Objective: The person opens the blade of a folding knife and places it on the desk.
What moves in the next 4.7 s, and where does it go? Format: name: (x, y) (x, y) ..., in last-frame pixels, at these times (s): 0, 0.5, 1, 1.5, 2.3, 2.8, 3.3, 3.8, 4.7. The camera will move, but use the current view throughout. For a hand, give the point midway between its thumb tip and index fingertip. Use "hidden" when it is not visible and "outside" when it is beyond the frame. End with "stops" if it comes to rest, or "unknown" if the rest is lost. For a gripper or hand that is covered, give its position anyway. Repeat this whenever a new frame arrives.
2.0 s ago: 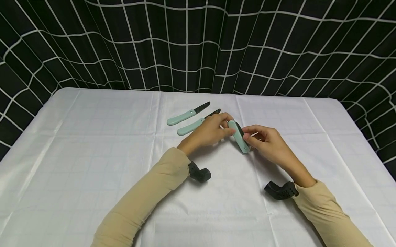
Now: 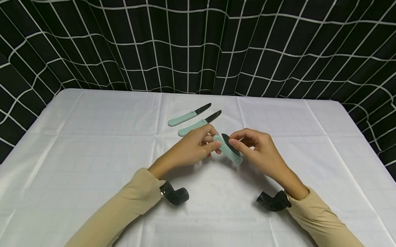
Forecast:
mint green folding knife: (229, 151) (228, 162) (227, 159) (226, 153) (226, 159) (226, 154) (226, 143) (226, 136) (224, 125)
left hand: (226, 141) (227, 150) (227, 148) (223, 142) (224, 150) (223, 145) (221, 137) (218, 131) (213, 122)
right hand: (236, 139) (231, 145) (233, 144) (243, 135) (238, 143) (243, 139) (254, 130) (261, 126) (264, 124)

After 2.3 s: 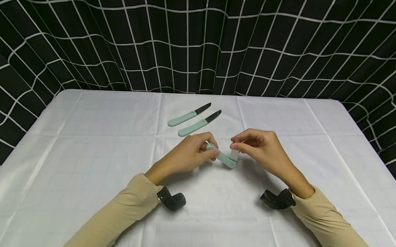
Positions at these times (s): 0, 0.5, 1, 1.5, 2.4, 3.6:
mint green folding knife: (226, 159) (226, 154) (226, 142) (226, 136) (224, 124) (218, 138)
left hand: (224, 150) (223, 145) (221, 136) (218, 130) (213, 122) (211, 144)
right hand: (238, 143) (243, 138) (254, 130) (260, 126) (263, 124) (251, 126)

